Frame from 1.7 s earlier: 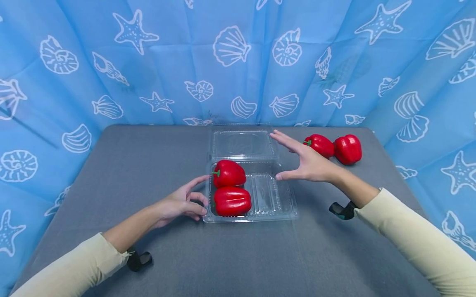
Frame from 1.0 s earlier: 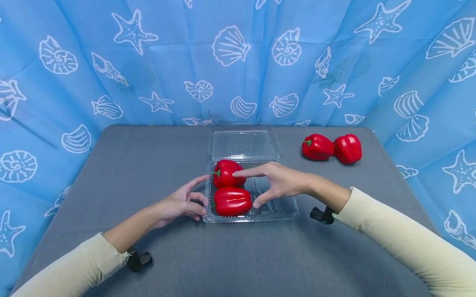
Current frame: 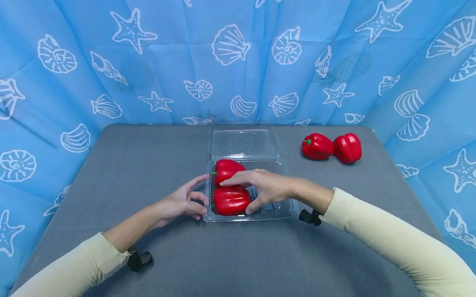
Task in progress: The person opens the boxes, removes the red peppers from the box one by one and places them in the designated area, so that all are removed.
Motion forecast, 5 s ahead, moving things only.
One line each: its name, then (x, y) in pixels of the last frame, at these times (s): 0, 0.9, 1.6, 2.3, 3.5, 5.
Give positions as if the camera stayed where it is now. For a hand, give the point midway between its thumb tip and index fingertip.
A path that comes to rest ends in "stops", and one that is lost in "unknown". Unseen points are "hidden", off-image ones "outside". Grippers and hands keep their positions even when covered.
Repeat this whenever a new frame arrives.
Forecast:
red bell pepper: (231, 200) (233, 202) (233, 201) (233, 201) (237, 199) (286, 185)
right hand: (237, 199) (236, 202) (236, 202) (236, 202) (241, 195) (295, 182)

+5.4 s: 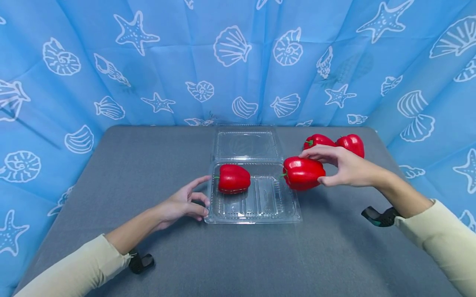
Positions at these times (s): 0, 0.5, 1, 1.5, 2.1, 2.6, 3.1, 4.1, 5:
red bell pepper: (303, 173) (330, 167) (349, 169) (357, 170) (359, 174) stops
right hand: (315, 171) (341, 165) (360, 166) (370, 168) (372, 168) (361, 150) (321, 147) (256, 172) (240, 178)

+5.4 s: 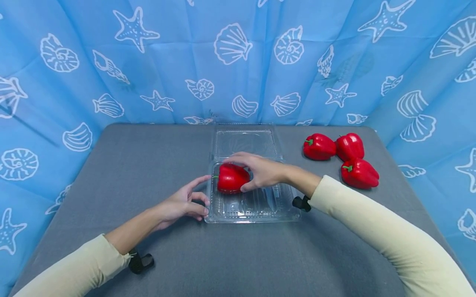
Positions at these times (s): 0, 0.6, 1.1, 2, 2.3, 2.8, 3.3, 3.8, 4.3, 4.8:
red bell pepper: (234, 177) (233, 177) (236, 176) (262, 163) (275, 158) (292, 157) (308, 158) (315, 162) (316, 167) (317, 167)
right hand: (237, 177) (234, 175) (237, 173) (266, 163) (280, 158) (298, 157) (315, 158) (321, 160) (323, 167) (325, 166)

